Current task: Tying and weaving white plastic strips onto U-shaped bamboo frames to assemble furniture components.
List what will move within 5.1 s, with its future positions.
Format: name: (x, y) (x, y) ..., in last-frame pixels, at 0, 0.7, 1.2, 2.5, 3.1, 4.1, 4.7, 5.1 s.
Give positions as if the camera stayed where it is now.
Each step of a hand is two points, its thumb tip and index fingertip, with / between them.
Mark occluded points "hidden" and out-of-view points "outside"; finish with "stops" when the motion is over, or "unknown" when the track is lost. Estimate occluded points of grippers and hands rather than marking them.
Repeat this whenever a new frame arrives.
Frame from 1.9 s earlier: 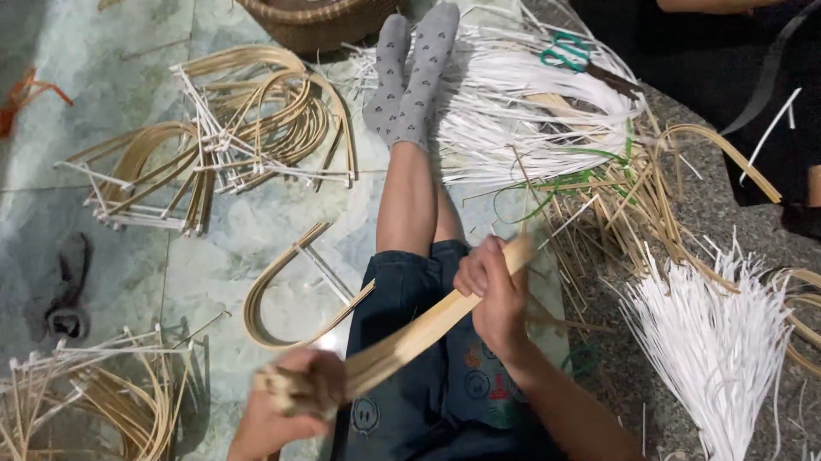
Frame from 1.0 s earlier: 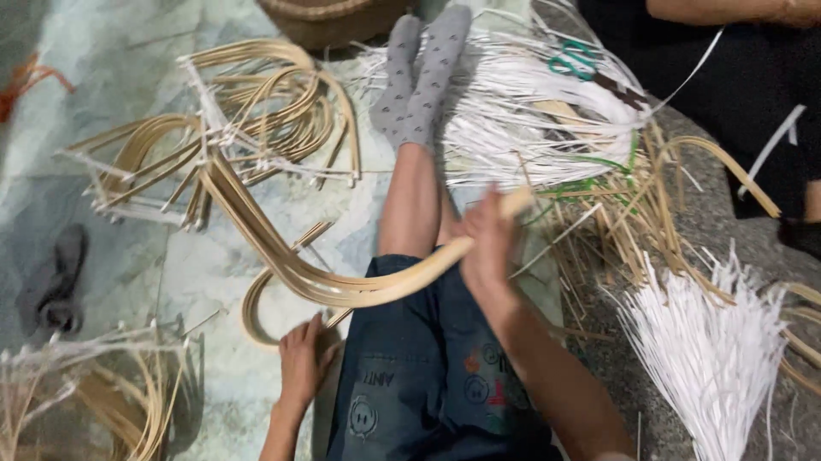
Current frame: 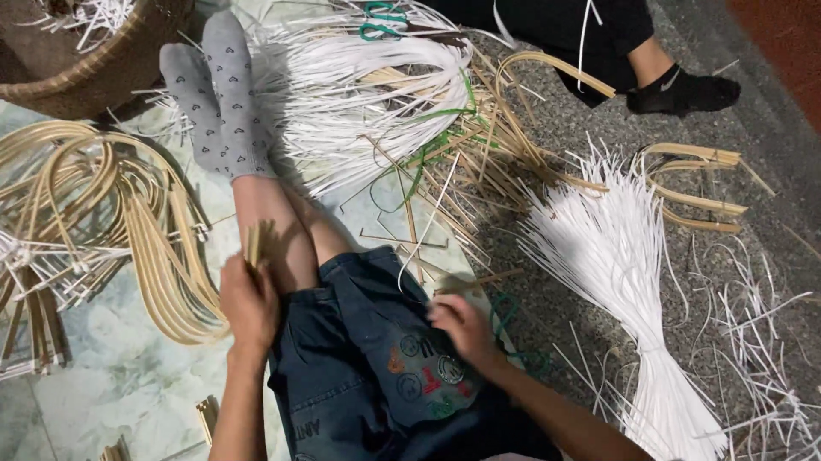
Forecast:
bundle of curved bamboo strips: (186, 330) (172, 405) (200, 407) stops
long curved bamboo strip: hidden hidden (192, 308) outside outside outside (151, 419) (104, 307)
short bamboo stick: hidden hidden (417, 266) (397, 310) (342, 374) (332, 419) (363, 370) (782, 284)
left hand: (263, 267)/(248, 255) (243, 314)/(233, 297) (207, 324)/(186, 305) (222, 382)/(239, 352) outside/(267, 436) (314, 448)/(302, 442) (341, 419)/(283, 377) (260, 404)/(260, 385)
right hand: (438, 312)/(432, 303) (490, 299)/(485, 295) (426, 297)/(427, 288) (450, 301)/(441, 300) (407, 348)/(404, 351) (361, 402)/(355, 391) (419, 324)/(418, 319) (767, 303)/(759, 295)

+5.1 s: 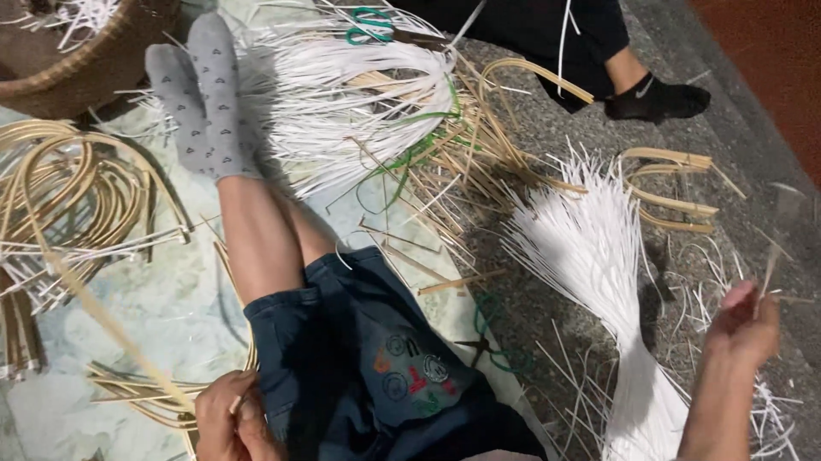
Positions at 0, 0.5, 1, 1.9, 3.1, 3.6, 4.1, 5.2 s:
long curved bamboo strip: (90, 301) (225, 321) (229, 323) (198, 387) (231, 349) (144, 317) (145, 332) (100, 359)
short bamboo stick: (400, 238) (400, 238) (409, 248) (352, 402) (387, 389) (764, 216) hidden hidden
left hand: (248, 397)/(248, 378) (337, 385)/(340, 360) (337, 386)/(340, 361) (354, 406)/(349, 390) (374, 406)/(375, 383) (290, 402)/(278, 366) (292, 407)/(291, 383) (282, 413)/(288, 390)
right hand: (754, 295)/(746, 286) (455, 259)/(454, 248) (447, 274)/(444, 270) (381, 372)/(370, 360) (396, 377)/(400, 368) (722, 287)/(722, 295) (469, 297)/(472, 294) (493, 249)/(500, 244)

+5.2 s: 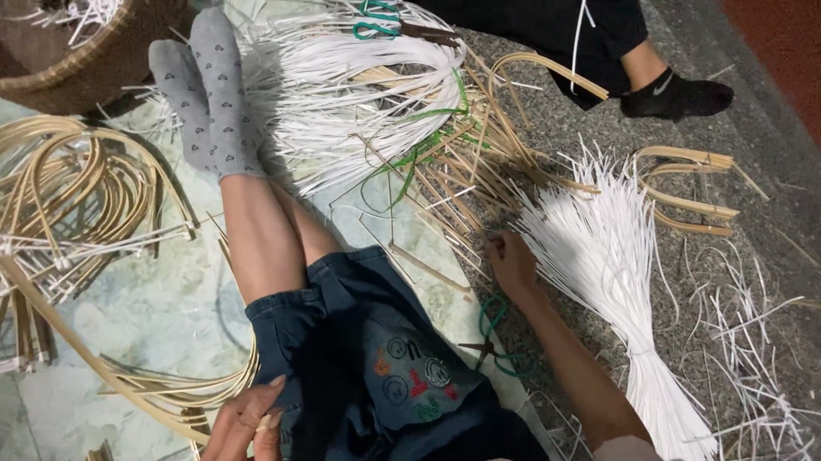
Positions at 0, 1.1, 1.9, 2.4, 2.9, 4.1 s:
long curved bamboo strip: (83, 352) (203, 374) (167, 393) (166, 390) (223, 388) (177, 355)
short bamboo stick: hidden (338, 322) (360, 327) (365, 312) (350, 251) (258, 377)
left hand: (271, 407)/(277, 385) (301, 398)/(283, 375) (269, 405)/(264, 378) (286, 402)/(288, 394) (280, 402)/(240, 364) (317, 398)/(312, 387)
right hand: (488, 245)/(496, 240) (401, 288)/(397, 291) (447, 244)/(435, 250) (448, 226)/(435, 230) (445, 249)/(444, 246) (328, 387)/(324, 371)

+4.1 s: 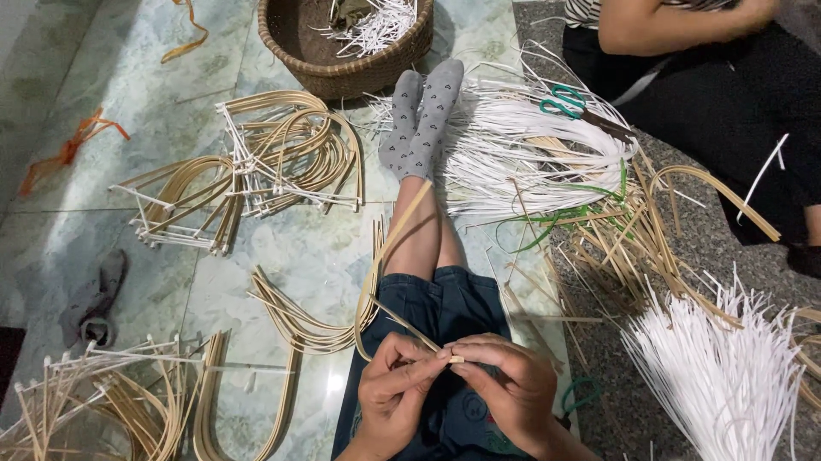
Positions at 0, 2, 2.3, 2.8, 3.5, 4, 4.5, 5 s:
long curved bamboo strip: (367, 282) (353, 250) (372, 266) (401, 285) (335, 312) (352, 316) (369, 311) (363, 309)
short bamboo stick: (408, 327) (358, 359) (403, 362) (434, 363) (445, 372) (444, 374) (442, 367) (443, 366)
white plastic strip: hidden hidden hidden (437, 277) (439, 337) (501, 416) (501, 425) (507, 385)
left hand: (438, 369)/(445, 354) (354, 373)/(362, 359) (400, 367)/(402, 355) (437, 369)/(444, 357) (449, 377)/(460, 361) (454, 388)/(464, 374) (458, 375)/(460, 353) (463, 373)/(465, 356)
right hand: (453, 363)/(461, 346) outside outside (459, 353)/(452, 345) (567, 365)/(558, 351) (485, 328)/(468, 317) (483, 362)/(483, 353) (480, 370)/(484, 360)

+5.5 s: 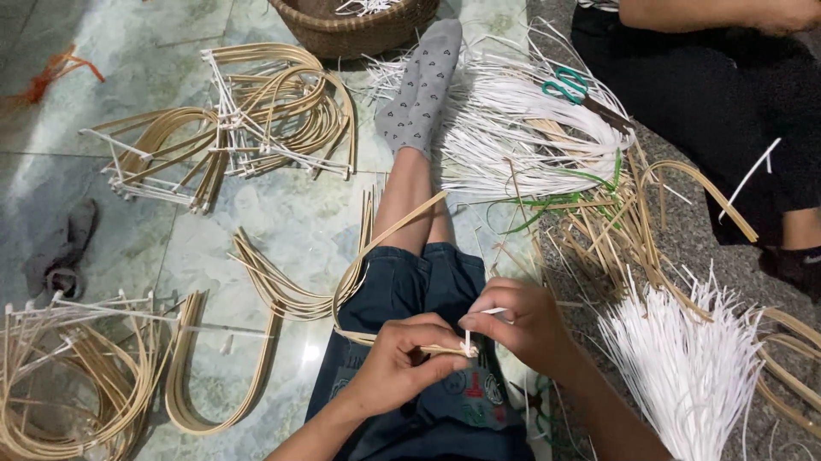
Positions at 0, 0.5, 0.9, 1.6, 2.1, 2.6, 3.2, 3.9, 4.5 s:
long curved bamboo strip: (349, 271) (348, 274) (342, 275) (362, 270) (349, 273) (344, 274) (330, 282) (342, 262) (357, 267)
short bamboo stick: (439, 350) (429, 347) (445, 341) (469, 345) (468, 356) (473, 369) hidden hidden hidden
white plastic strip: (494, 314) (478, 343) (480, 353) (503, 364) (485, 337) (485, 335) (489, 321) (525, 333) (486, 324)
left hand: (460, 362)/(466, 352) (457, 361)/(454, 354) (461, 344)/(469, 339) (477, 356)/(484, 340) (472, 369)/(475, 350) (481, 383)/(473, 362) (477, 361)/(472, 341) (513, 344)/(501, 329) (457, 314)/(457, 291)
right hand: (467, 328)/(472, 323) (481, 339)/(483, 331) (475, 365)/(489, 375) (484, 355)/(478, 369) (487, 335)/(484, 346) (500, 317)/(494, 336) (466, 250)/(473, 221) (445, 221)/(452, 187) (449, 282)/(427, 255)

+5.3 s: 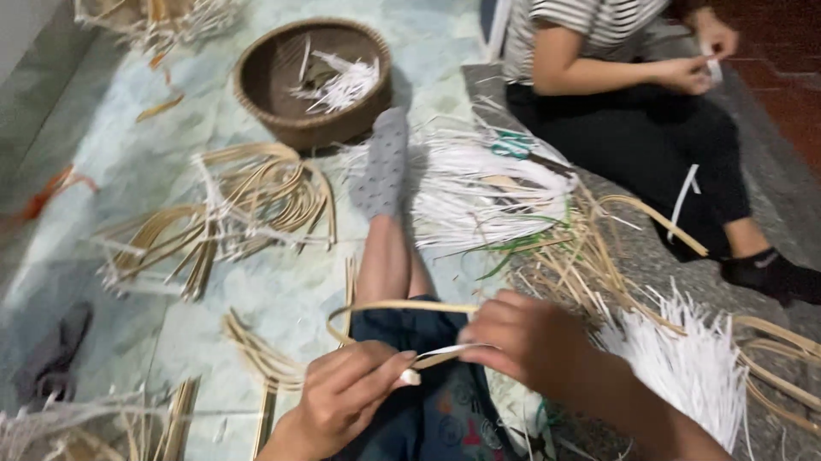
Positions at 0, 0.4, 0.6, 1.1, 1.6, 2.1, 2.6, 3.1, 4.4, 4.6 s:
long curved bamboo strip: (340, 312) (326, 310) (369, 300) (383, 274) (370, 270) (370, 282) (371, 284) (365, 285) (362, 283) (371, 278)
short bamboo stick: (443, 359) (460, 355) (350, 309) (363, 268) (361, 285) (412, 286) (436, 311) (377, 299) (375, 298) (404, 297)
white plastic strip: (449, 348) (443, 336) (443, 313) (431, 354) (353, 379) (354, 394) (349, 371) (347, 364) (351, 384) (339, 380)
left hand: (400, 374)/(402, 351) (380, 395)/(390, 368) (274, 353)/(276, 342) (303, 354)/(301, 338) (340, 390)/(338, 371) (362, 398)/(357, 379) (353, 391)/(343, 376) (330, 389)/(332, 373) (333, 391)/(333, 372) (342, 392)/(343, 374)
right hand: (468, 361)/(471, 341) (500, 304)/(503, 318) (597, 297)/(586, 293) (612, 327)/(611, 307) (378, 379)/(370, 374) (363, 387)/(348, 369) (345, 358)/(354, 348) (430, 296)/(423, 283) (367, 394)/(367, 386) (343, 377)/(340, 362)

